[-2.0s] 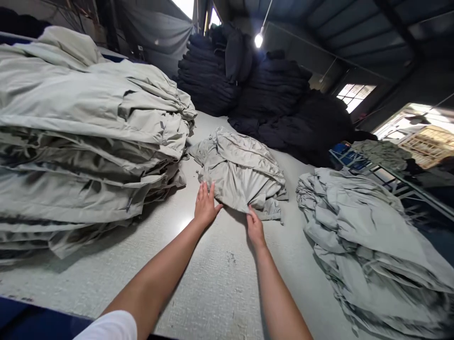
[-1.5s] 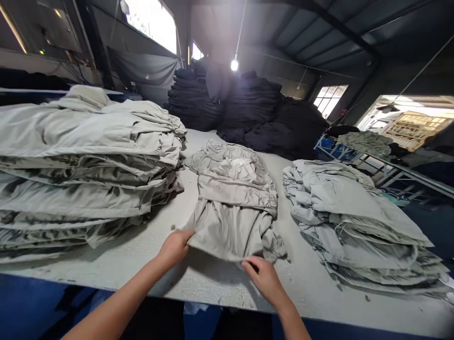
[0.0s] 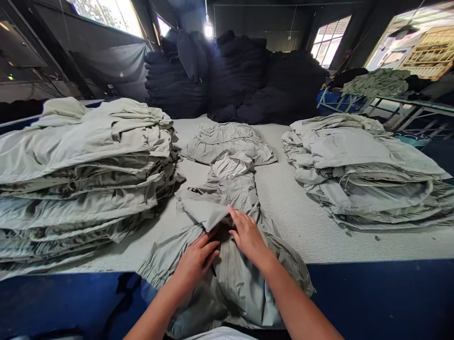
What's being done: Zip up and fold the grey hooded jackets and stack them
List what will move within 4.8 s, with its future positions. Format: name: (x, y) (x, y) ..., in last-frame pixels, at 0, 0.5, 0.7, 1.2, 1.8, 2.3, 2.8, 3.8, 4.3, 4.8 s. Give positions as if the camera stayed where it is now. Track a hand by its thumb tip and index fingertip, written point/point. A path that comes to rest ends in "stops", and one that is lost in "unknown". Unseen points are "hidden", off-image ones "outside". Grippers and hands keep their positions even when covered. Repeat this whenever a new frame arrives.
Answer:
grey hooded jacket: (231, 247) (227, 239) (227, 242) (227, 250) (230, 249) (230, 236) stops
left hand: (218, 251)/(223, 245) (189, 231)/(186, 218) (200, 224)/(202, 210) (214, 223)/(213, 212) (224, 194)/(222, 184) (224, 192)/(222, 184) (221, 193)/(222, 183) (222, 195)/(223, 190) (222, 196)/(223, 185) (223, 193)/(228, 188)
right hand: (230, 231)/(224, 207) (289, 195)/(300, 185) (254, 203)/(256, 187) (240, 213)/(241, 207) (228, 191)/(229, 188) (229, 187)/(228, 183) (229, 188)/(226, 182) (229, 189)/(230, 184) (231, 184)/(229, 185) (232, 188)/(228, 190)

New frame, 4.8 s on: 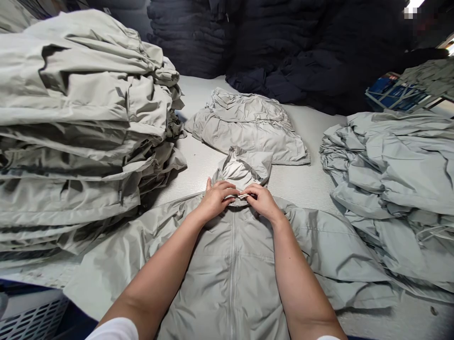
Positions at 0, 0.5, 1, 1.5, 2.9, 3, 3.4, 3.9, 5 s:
left hand: (233, 199)/(240, 194) (235, 206)/(241, 198) (233, 208)/(240, 202) (233, 209)/(240, 203) (231, 214)/(232, 212) (232, 215)/(234, 212) (235, 213)/(241, 198) (230, 199)/(231, 192) (245, 265)/(248, 236)
right hand: (246, 195)/(240, 196) (248, 214)/(247, 216) (246, 208)/(244, 209) (248, 205)/(246, 206) (243, 193)/(237, 196) (241, 200)/(238, 199) (248, 202)/(245, 207) (246, 194)/(245, 194) (280, 221)/(280, 210)

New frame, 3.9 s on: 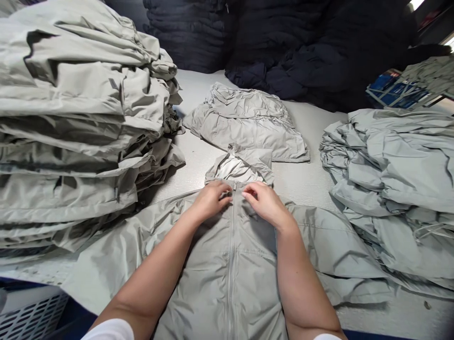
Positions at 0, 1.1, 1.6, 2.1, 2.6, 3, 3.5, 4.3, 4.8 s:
grey hooded jacket: (232, 263) (236, 265) (231, 297) (225, 264) (232, 257) (237, 295) (246, 284) (265, 333) (240, 293)
left hand: (229, 196)/(230, 189) (244, 262)/(247, 233) (204, 246)/(196, 212) (198, 248)/(203, 228) (128, 236)/(130, 229) (120, 243)/(122, 252) (120, 337)/(123, 321) (166, 272)/(178, 240) (165, 219)/(164, 216)
right hand: (245, 192)/(244, 192) (279, 218)/(279, 207) (231, 270)/(229, 230) (256, 247)/(256, 229) (249, 250)/(248, 233) (175, 328)/(175, 287) (192, 289)/(191, 277) unknown

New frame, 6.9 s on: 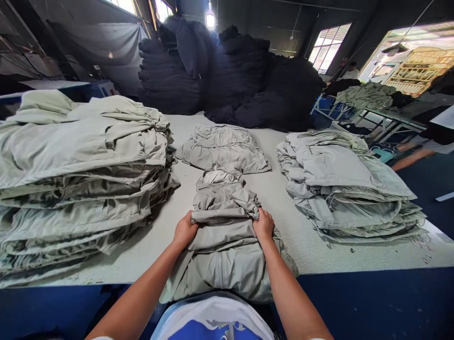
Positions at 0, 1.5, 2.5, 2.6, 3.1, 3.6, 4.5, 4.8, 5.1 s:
grey hooded jacket: (226, 236) (359, 169) (336, 172) (335, 172) (346, 165) stops
grey hooded jacket: (223, 149) (223, 149) (223, 149) (223, 149) (223, 149) (227, 151) (237, 184) (233, 190) (233, 191)
left hand: (197, 223)/(199, 215) (336, 128)/(319, 120) (290, 173)/(295, 165) (263, 178)/(267, 169) (217, 177)/(215, 170) (216, 179)/(215, 173) (210, 253)/(210, 237) (206, 252)/(207, 237) (207, 253)/(206, 236)
right hand: (259, 219)/(256, 210) (392, 122)/(408, 112) unknown

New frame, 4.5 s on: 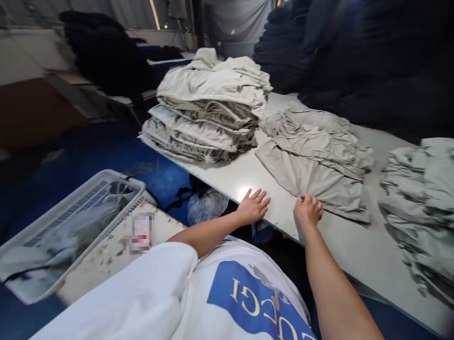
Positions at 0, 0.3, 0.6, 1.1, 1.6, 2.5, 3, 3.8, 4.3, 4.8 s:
grey hooded jacket: (319, 168) (312, 171) (313, 171) (315, 186) (308, 200) (296, 215) (290, 216) (284, 213) (286, 207) (294, 192)
left hand: (268, 208)/(271, 198) (265, 204)/(269, 196) (266, 206)/(270, 194) (260, 201)/(264, 186) (254, 202)/(253, 204) (276, 220)/(288, 205) (248, 166)/(238, 146) (290, 168)/(291, 165) (281, 169)/(277, 164) (283, 153)/(282, 161)
right hand: (300, 199)/(301, 197) (294, 205)/(296, 202) (294, 207)/(296, 205) (291, 221)/(287, 225) (332, 232)/(327, 242) (302, 214)/(298, 215) (297, 218)/(294, 217) (311, 176)/(309, 174) (305, 180)/(309, 182) (331, 174)/(324, 172)

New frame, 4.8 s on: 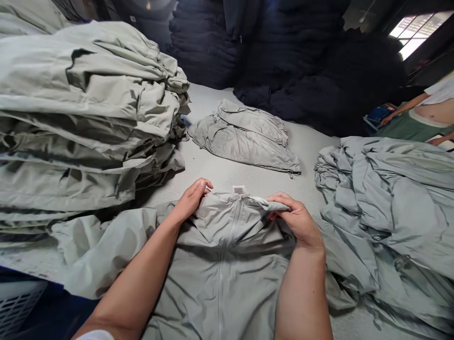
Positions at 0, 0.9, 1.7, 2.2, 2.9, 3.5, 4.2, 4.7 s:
grey hooded jacket: (223, 264) (219, 288) (222, 268) (220, 266) (222, 255) (221, 256) stops
left hand: (207, 182)/(211, 190) (229, 236)/(230, 211) (218, 191)/(215, 170) (214, 205)/(214, 190) (220, 208)/(220, 190) (225, 209)/(222, 191) (226, 211)/(231, 201) (228, 207)/(231, 193)
right hand: (270, 207)/(263, 202) (254, 214)/(251, 212) (271, 196)/(277, 173) (243, 212)/(247, 205) (242, 202)/(245, 191) (237, 200)/(247, 189) (239, 196)/(236, 191) (242, 196)/(237, 195)

